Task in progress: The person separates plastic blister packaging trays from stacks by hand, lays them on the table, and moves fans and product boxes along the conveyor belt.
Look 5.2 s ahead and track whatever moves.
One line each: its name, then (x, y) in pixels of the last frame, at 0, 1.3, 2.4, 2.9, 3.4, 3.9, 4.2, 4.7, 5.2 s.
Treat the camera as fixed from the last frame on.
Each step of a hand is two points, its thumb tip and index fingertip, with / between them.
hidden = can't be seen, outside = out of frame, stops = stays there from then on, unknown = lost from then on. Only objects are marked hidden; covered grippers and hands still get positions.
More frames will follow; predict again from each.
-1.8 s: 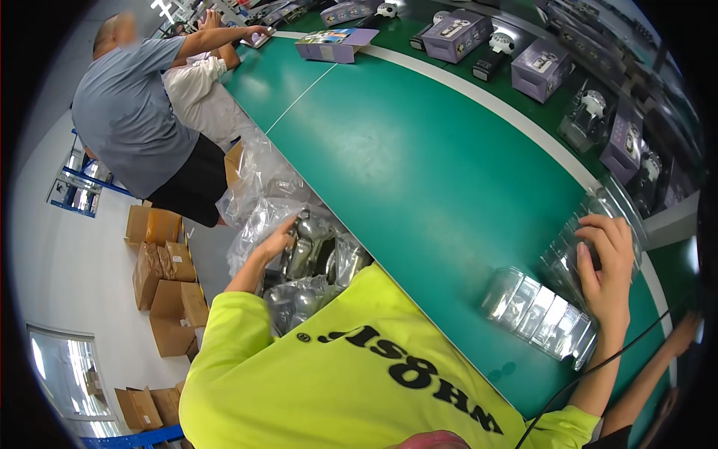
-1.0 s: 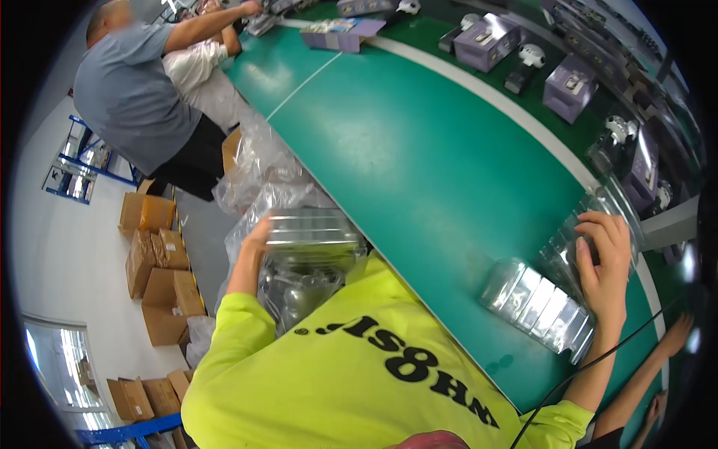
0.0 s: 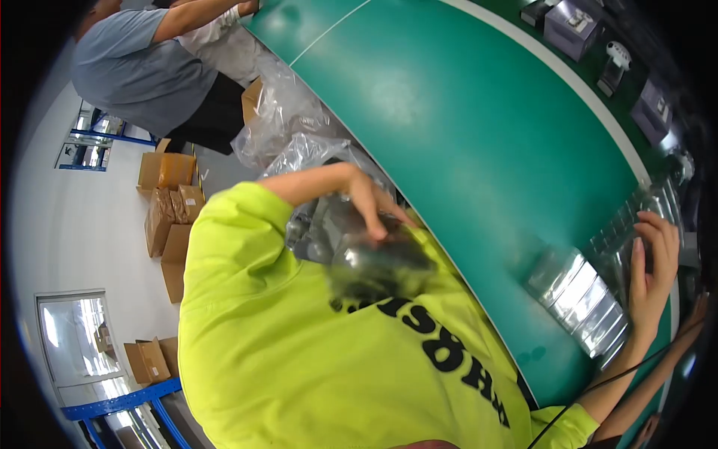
large stack of clear blister trays: (379, 265) (574, 174) (653, 158) (690, 211) (662, 137) (630, 77) (630, 77) (546, 70) (535, 99)
left hand: (374, 240)/(409, 227) (447, 191)/(510, 146) (545, 128)/(552, 120) (587, 118)/(595, 124) (560, 119)/(556, 119) (632, 58)/(621, 56) (636, 47)/(615, 49) (534, 58)/(521, 69) (494, 58)/(488, 65)
right hand: (640, 243)/(638, 232) (641, 238)/(643, 220) (646, 228)/(665, 197) (608, 161)/(617, 116) (578, 165)/(587, 119) (558, 135)/(571, 97) (544, 120)/(558, 83) (522, 91)/(530, 55) (514, 64)/(520, 38)

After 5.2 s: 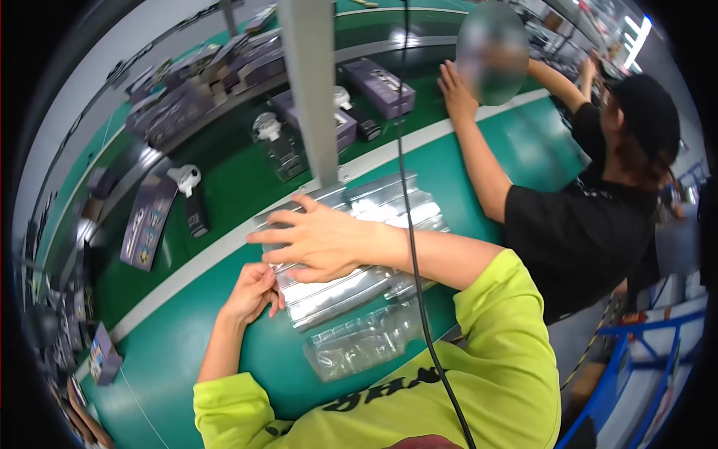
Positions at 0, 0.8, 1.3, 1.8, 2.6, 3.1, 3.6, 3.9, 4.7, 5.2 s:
large stack of clear blister trays: (325, 260) (293, 285) (293, 285) (293, 285) (293, 285) (293, 285) (253, 330) (184, 383) stops
clear blister tray: hidden (122, 311) (94, 294) (207, 174) (252, 164) (229, 157) stops
clear blister tray: hidden hidden (307, 100) (375, 116) (426, 88) hidden hidden hidden hidden hidden
clear blister tray: hidden hidden hidden hidden hidden hidden hidden (169, 309) (71, 298) (96, 282)
clear blister tray: hidden hidden hidden hidden hidden hidden hidden hidden (193, 205) (184, 223)
left hand: (276, 276)/(280, 284) (125, 333)/(127, 343) (193, 324)/(172, 349) (216, 151)/(208, 164) (277, 149)/(257, 145) (232, 278)/(230, 298) (226, 307)/(226, 304) (152, 284)/(151, 287) (47, 283)/(54, 284) (97, 280)/(95, 267)
right hand: (296, 268)/(273, 251) (251, 321)/(215, 277) (297, 270)/(344, 121) (419, 111)/(409, 90) (430, 77)/(429, 74) (447, 54)/(454, 46) (163, 314)/(147, 319) (176, 314)/(138, 287) (171, 245)/(183, 203) (170, 274)/(167, 223)

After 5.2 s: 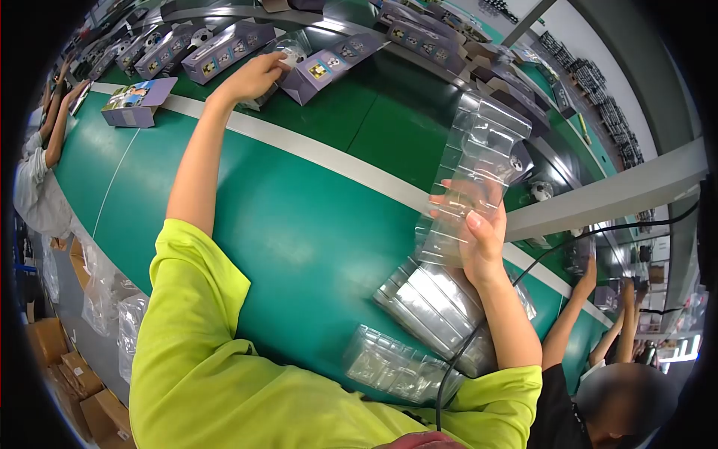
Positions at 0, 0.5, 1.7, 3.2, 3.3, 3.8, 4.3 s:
clear blister tray: (275, 70) (293, 73) (406, 115) stops
clear blister tray: (473, 182) (477, 183) (205, 43) (238, 53) stops
open purple product box: (136, 103) (136, 103) (136, 103) (117, 60) (134, 31) (263, 55) (523, 222)
left hand: (279, 71)/(286, 60) (333, 79)/(317, 66) (207, 55)/(202, 40) (103, 90)/(113, 87) (112, 64)/(125, 64) (279, 245)/(307, 240) (325, 288)/(333, 286)
right hand: (468, 216)/(475, 169) (478, 214)/(473, 165) (392, 257)/(409, 182) (333, 249)/(324, 194) (326, 248)/(317, 196) (328, 247)/(320, 216) (337, 241)/(332, 218)

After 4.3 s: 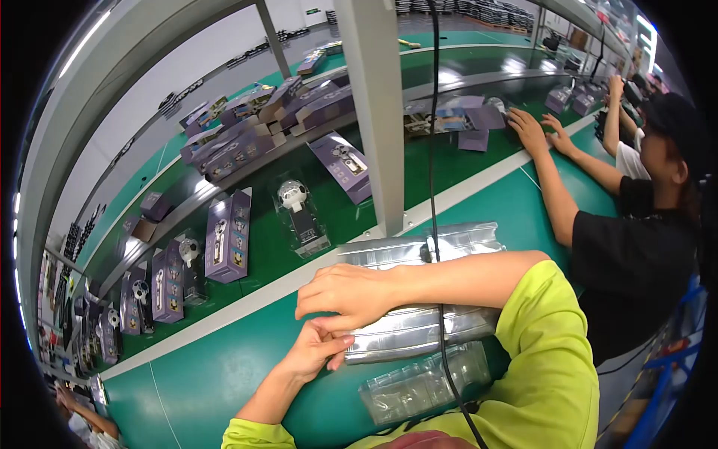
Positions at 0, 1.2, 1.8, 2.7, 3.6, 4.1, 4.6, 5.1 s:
clear blister tray: hidden (130, 306) (152, 291) (161, 292) (140, 299) (155, 291) (134, 302) (136, 308)
black and white handheld fan: (142, 303) (142, 303) (143, 295) (150, 296) (135, 304) (151, 291) (133, 301) (137, 304)
left hand: (350, 345)/(352, 340) (129, 312)/(127, 314) (149, 314)/(149, 318) (159, 319)/(156, 314) (134, 323)/(126, 314) (155, 324)/(151, 312) (136, 336)/(131, 333) (160, 413)/(167, 417)
right hand: (322, 319)/(308, 312) (294, 355)/(262, 332) (262, 368)/(237, 345) (223, 392)/(204, 371) (194, 381)/(187, 369) (186, 381)/(180, 370) (170, 388)/(164, 380) (143, 402)/(132, 391)

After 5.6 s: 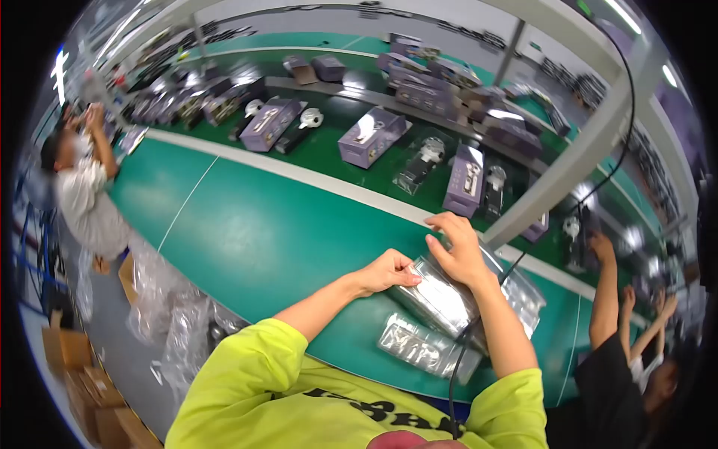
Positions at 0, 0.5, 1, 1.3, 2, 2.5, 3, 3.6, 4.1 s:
clear blister tray: hidden (315, 137) (301, 128) stops
clear blister tray: hidden hidden hidden hidden (300, 161) (270, 142) (238, 107) (239, 114) (239, 114)
clear blister tray: hidden hidden hidden hidden hidden (329, 159) (311, 156) (288, 148) (261, 134)
left hand: (416, 285)/(411, 287) (305, 170)/(293, 172) (303, 139)/(302, 130) (366, 242)/(360, 250) (302, 169)/(289, 174) (271, 149)/(257, 157) (240, 115)/(236, 117) (255, 112)/(260, 115) (236, 146)/(239, 157)
right hand: (434, 242)/(430, 224) (381, 241)/(378, 210) (362, 231)/(359, 201) (362, 213)/(365, 184) (320, 207)/(330, 167) (312, 177)/(338, 152) (304, 172)/(326, 151) (277, 161)/(305, 143) (259, 156)/(288, 135)

